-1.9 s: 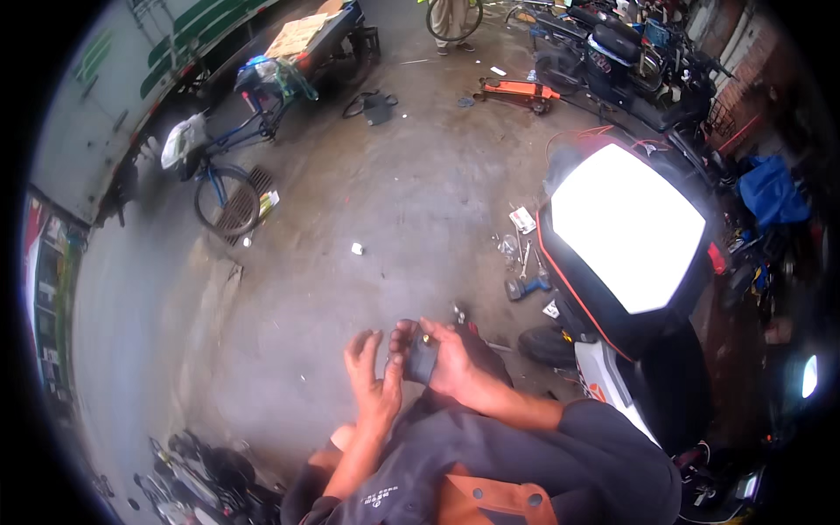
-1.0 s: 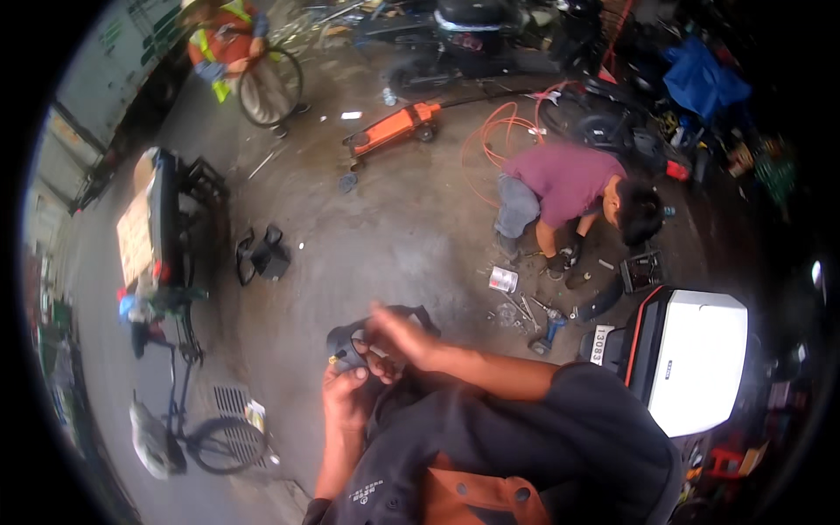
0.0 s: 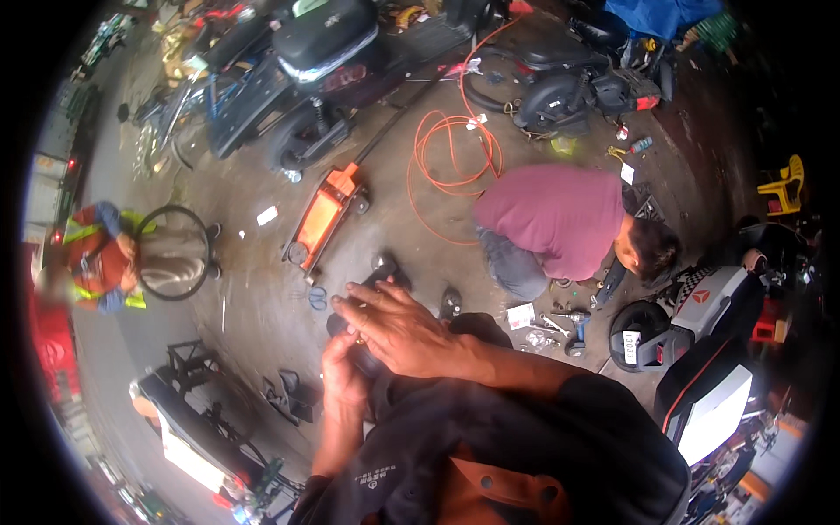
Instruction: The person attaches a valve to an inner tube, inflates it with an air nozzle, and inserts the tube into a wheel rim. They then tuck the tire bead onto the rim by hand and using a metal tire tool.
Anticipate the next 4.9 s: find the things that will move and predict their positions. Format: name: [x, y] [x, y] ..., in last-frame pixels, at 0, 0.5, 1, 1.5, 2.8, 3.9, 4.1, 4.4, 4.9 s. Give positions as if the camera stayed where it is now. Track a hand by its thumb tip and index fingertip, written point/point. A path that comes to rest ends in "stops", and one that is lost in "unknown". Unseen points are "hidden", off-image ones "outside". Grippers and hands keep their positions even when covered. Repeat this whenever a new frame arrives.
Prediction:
narrow black inner tube with brass valve: [357, 344] [377, 150] [387, 156] [387, 156] [234, 268] [206, 440] [206, 433] [213, 425] [234, 450]
red air nozzle on orange hose: [483, 147] [483, 147] [489, 156] [461, 176] [232, 143] [202, 413] [202, 403] [209, 393] [211, 415]
left hand: [352, 326]/[361, 314] [355, 176]/[360, 186] [379, 180]/[380, 184] [378, 175]/[379, 182] [240, 283]/[242, 279] [192, 421]/[198, 416] [195, 415]/[200, 411] [202, 407]/[206, 403] [216, 421]/[214, 420]
right hand: [367, 339]/[340, 299] [432, 167]/[438, 162] [480, 170]/[495, 167] [458, 187]/[466, 184] [209, 118]/[213, 134] [179, 387]/[212, 400] [185, 379]/[217, 396] [193, 375]/[222, 386] [198, 408]/[223, 403]

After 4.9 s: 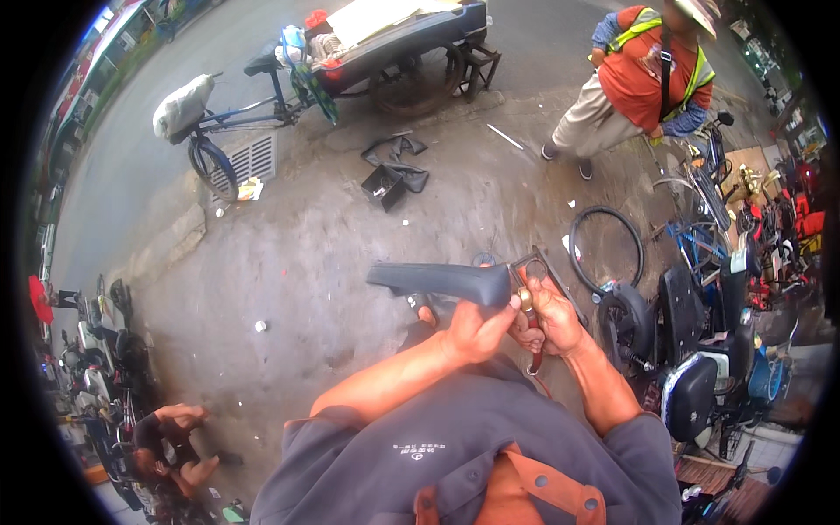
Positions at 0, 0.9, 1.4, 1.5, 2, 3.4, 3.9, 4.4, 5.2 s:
narrow black inner tube with brass valve: [453, 281] [393, 84] [404, 28] [428, 30] [446, 41] [367, 115] [376, 109] [387, 104] [408, 102]
small metal valve core tool: hidden hidden hidden hidden hidden [436, 151] [435, 151] [414, 128] [407, 91]
left hand: [512, 301]/[514, 298] [425, 90]/[422, 96] [426, 34]/[423, 38] [451, 36]/[447, 40] [464, 38]/[461, 43] [358, 93]/[356, 94] [367, 93]/[366, 94] [364, 60]/[363, 60] [402, 97]/[404, 100]
right hand: [537, 274]/[527, 330] [524, 147]/[525, 165] [543, 133]/[547, 140] [509, 78]/[500, 87] [462, 35]/[450, 45] [446, 133]/[447, 130] [438, 152]/[436, 150] [415, 128]/[414, 129] [409, 89]/[407, 90]

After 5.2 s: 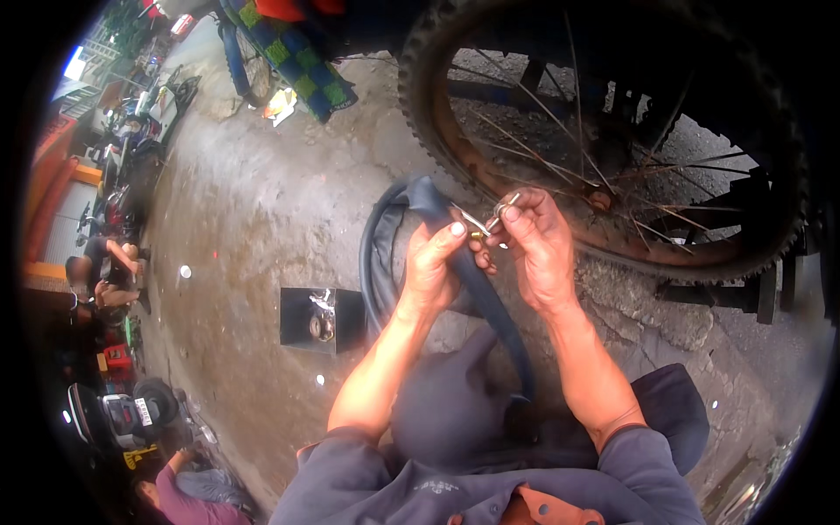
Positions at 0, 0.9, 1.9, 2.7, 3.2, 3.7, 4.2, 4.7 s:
narrow black inner tube with brass valve: [459, 256] [464, 257] [419, 225] stops
small metal valve core tool: [500, 213] [510, 216] [496, 227] [490, 236] [492, 237] [501, 240] [510, 244] [511, 244]
left hand: [457, 223]/[465, 229] [463, 220]/[465, 219] [455, 237]/[450, 239] [466, 250]/[466, 239] [459, 250]/[455, 237] [457, 250]/[456, 242] stops
right hand: [510, 211]/[511, 206] [518, 214]/[525, 206] [485, 223]/[495, 217] [499, 219]/[504, 221] [493, 214]/[499, 224] [484, 217]/[491, 229] stops

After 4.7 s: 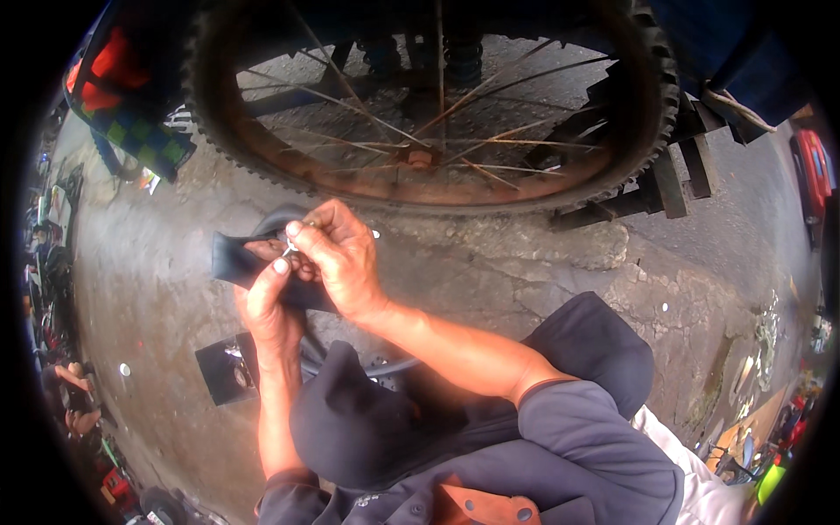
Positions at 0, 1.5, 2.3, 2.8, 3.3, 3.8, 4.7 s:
narrow black inner tube with brass valve: [240, 260] hidden hidden hidden [129, 234] [197, 327] [327, 285]
wide flat grey-black inner tube: hidden [303, 295] [335, 301] [320, 312] stops
small metal valve core tool: [290, 245] [440, 266] stops
black box of small parts: [230, 369] [230, 369] [230, 369] [230, 369] [230, 369] [232, 370] [232, 348]
right hand: [296, 224]/[307, 234] [364, 321]/[356, 314] [384, 272]/[400, 251] [332, 276]/[340, 249] [283, 294]/[279, 277] [259, 142]/[249, 80] [481, 394]/[470, 363]

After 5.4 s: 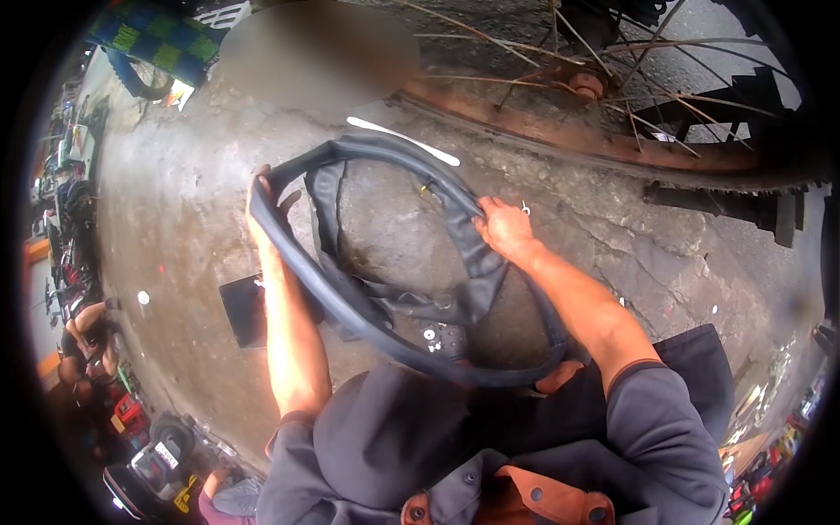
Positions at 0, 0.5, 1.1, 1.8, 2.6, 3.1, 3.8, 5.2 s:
narrow black inner tube with brass valve: [348, 315] [364, 295] [377, 316] [385, 321] [409, 189] [210, 363] [238, 58] hidden
wide flat grey-black inner tube: [407, 256] [407, 256] [404, 230] [389, 251] [313, 420] hidden hidden hidden
left hand: [260, 179]/[266, 168] [289, 173]/[294, 157] [386, 174]/[396, 140] [373, 179]/[375, 163] [361, 225]/[343, 187] [144, 385]/[120, 361] [290, 464]/[301, 234] unknown
right hand: [476, 221]/[481, 204] [490, 231]/[497, 219] [471, 219]/[484, 208] [462, 224]/[466, 199] [495, 186]/[478, 162] unknown

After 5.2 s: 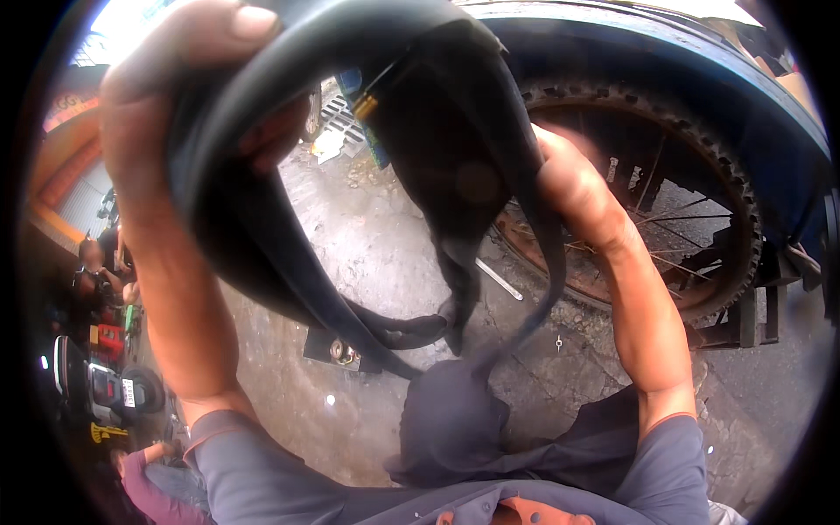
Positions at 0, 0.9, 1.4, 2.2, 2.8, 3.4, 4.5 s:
narrow black inner tube with brass valve: [289, 223] [449, 160] [381, 303] [366, 283] [455, 343] hidden [436, 375]
wide flat grey-black inner tube: [427, 131] [359, 69] [272, 203] [433, 69] [477, 198] [519, 279] [398, 240]
left hand: [221, 27]/[236, 86] [189, 63]/[227, 71] [126, 35]/outside [146, 5]/outside [336, 248]/[358, 159] [347, 291]/[354, 219] [355, 294]/[354, 287]
right hand: [510, 175]/[463, 134] [547, 194]/[527, 158] [554, 211]/[549, 175] [549, 237]/[504, 158] [656, 223]/[634, 178] [744, 305]/[708, 179] [446, 204]/[452, 189]

